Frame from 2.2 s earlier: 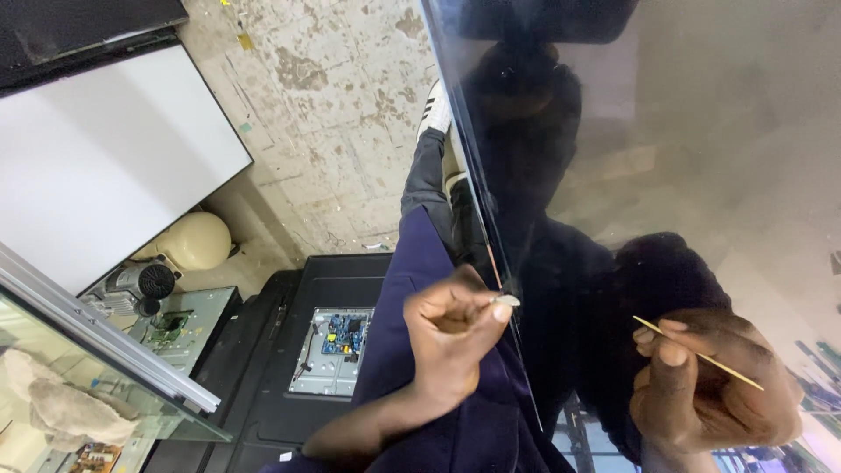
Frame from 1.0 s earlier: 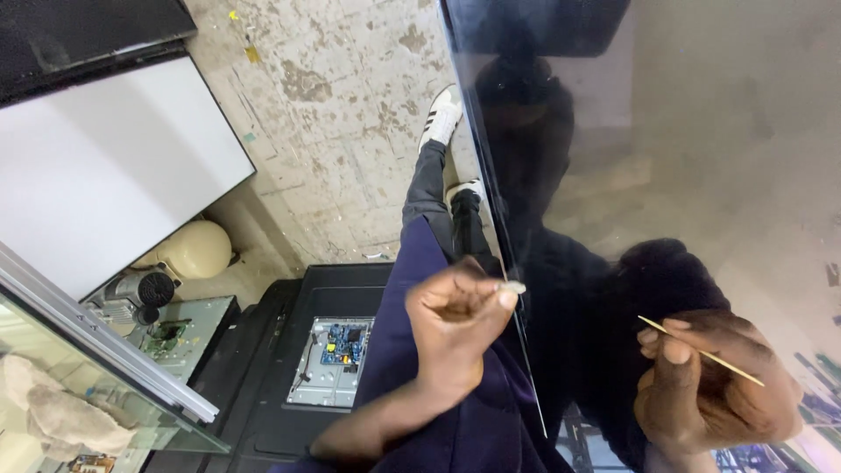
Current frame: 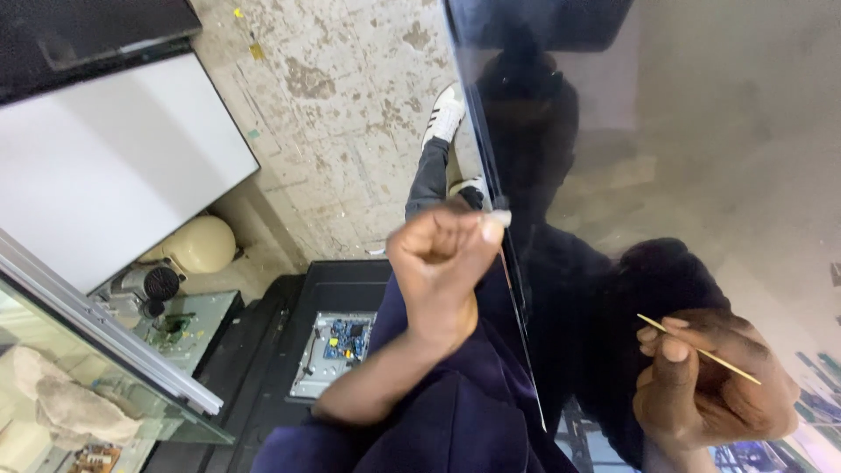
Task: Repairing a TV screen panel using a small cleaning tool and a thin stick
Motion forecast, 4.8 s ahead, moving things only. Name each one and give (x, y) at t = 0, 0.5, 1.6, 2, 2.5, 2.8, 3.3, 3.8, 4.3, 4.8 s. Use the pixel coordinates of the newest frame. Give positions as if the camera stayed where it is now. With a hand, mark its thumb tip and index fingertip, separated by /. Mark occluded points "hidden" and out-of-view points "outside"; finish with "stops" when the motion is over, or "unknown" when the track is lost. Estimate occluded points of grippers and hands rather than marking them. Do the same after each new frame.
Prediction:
small white cleaning wad: (499, 218) (513, 276) (502, 240) (515, 283) (506, 253) (504, 246) (516, 283) (518, 289) (504, 238) (509, 258)
left hand: (501, 241)/(477, 262) (512, 275)/(497, 280) (503, 257)/(485, 275) (511, 282)/(480, 305) (507, 271)/(486, 290) (507, 263)/(476, 289) (514, 284)/(491, 298) (514, 288)/(497, 297) (508, 254)/(490, 267) (508, 270)/(496, 280)

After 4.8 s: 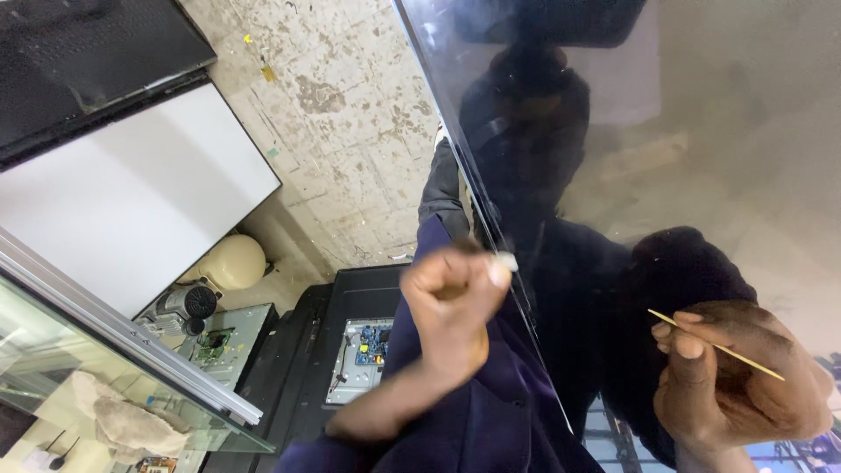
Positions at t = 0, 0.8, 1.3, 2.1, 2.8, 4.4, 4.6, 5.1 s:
small white cleaning wad: (506, 261) (517, 293) (520, 295) (512, 290) (508, 261) hidden outside outside
left hand: (506, 274)/(495, 285) (514, 296)/(502, 307) (518, 300)/(502, 308) (513, 294)/(497, 304) (508, 278)/(497, 287) outside outside outside
right hand: (688, 322)/(691, 320) (687, 326)/(690, 322) (686, 327)/(690, 321) (692, 341)/(686, 325) (682, 331)/(693, 324) outside outside outside

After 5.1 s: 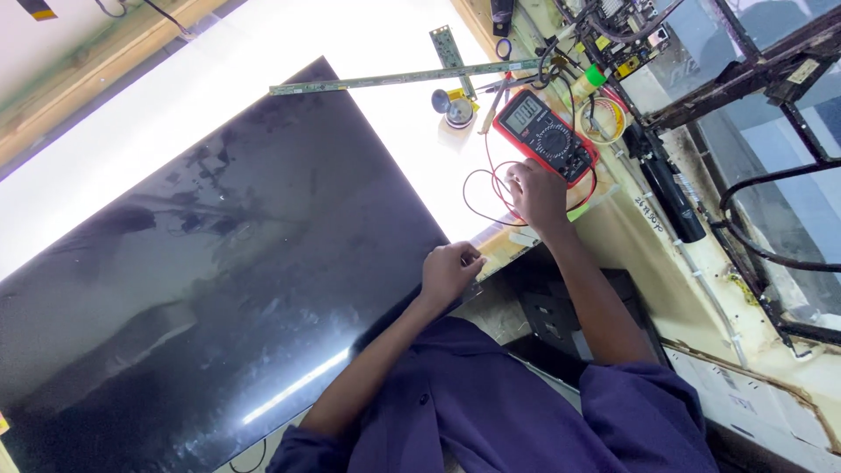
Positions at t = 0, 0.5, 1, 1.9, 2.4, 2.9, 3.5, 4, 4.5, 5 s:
small white cleaning wad: (402, 289) (503, 204) (460, 235) hidden hidden hidden (557, 181) (442, 389) (366, 373) (367, 370)
left hand: (484, 258)/(476, 256) (490, 216)/(486, 196) (458, 240)/(454, 227) (427, 276)/(426, 258) (349, 348)/(351, 333) (337, 361)/(340, 346) (302, 368)/(308, 356) (342, 340)/(351, 335) (417, 324)/(416, 323) (417, 322)/(406, 325)
right hand: (510, 181)/(510, 174) (501, 206)/(506, 200) (466, 235)/(467, 231) (472, 135)/(473, 135) (454, 110)/(457, 110) (450, 110)/(455, 107) (573, 180)/(571, 167) (444, 390)/(446, 391) (368, 371)/(370, 376) (365, 373)/(367, 376)

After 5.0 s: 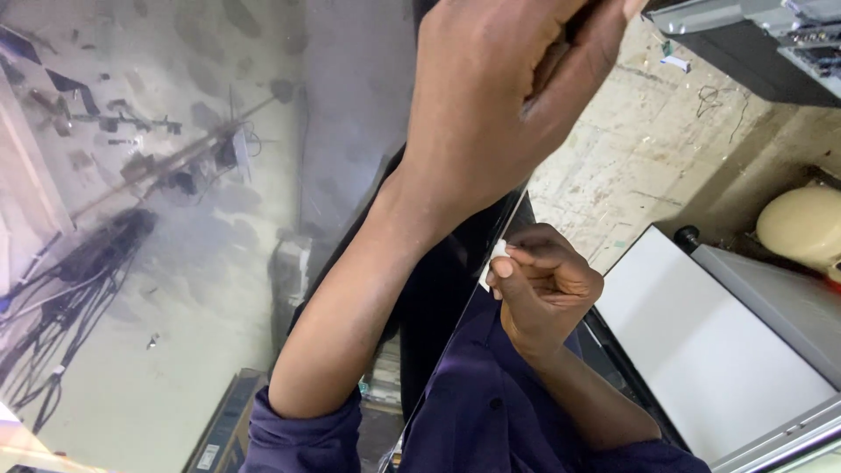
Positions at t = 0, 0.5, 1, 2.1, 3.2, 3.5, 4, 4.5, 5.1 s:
small white cleaning wad: (501, 250) (498, 250) (624, 188) (503, 247) (498, 243) (508, 235) (527, 191) hidden hidden
left hand: (616, 1)/(558, 62) outside/(629, 15) outside outside outside outside outside outside outside
right hand: (501, 257)/(509, 259) (497, 259)/(505, 251) (633, 183)/(621, 192) (503, 250)/(509, 252) (495, 247)/(505, 260) (505, 233)/(513, 255) (521, 200)/(553, 257) (509, 216)/(532, 250) (514, 214)/(526, 241)

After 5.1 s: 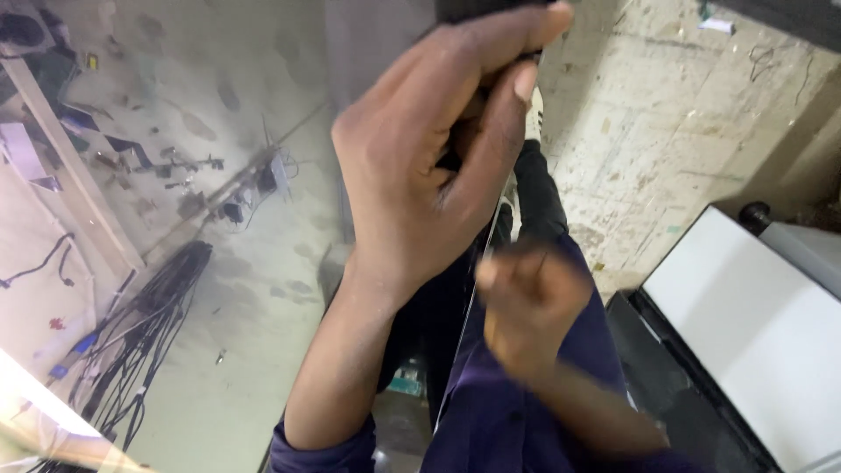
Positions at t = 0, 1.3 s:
left hand: (533, 75)/(550, 31) (519, 83)/(529, 69)

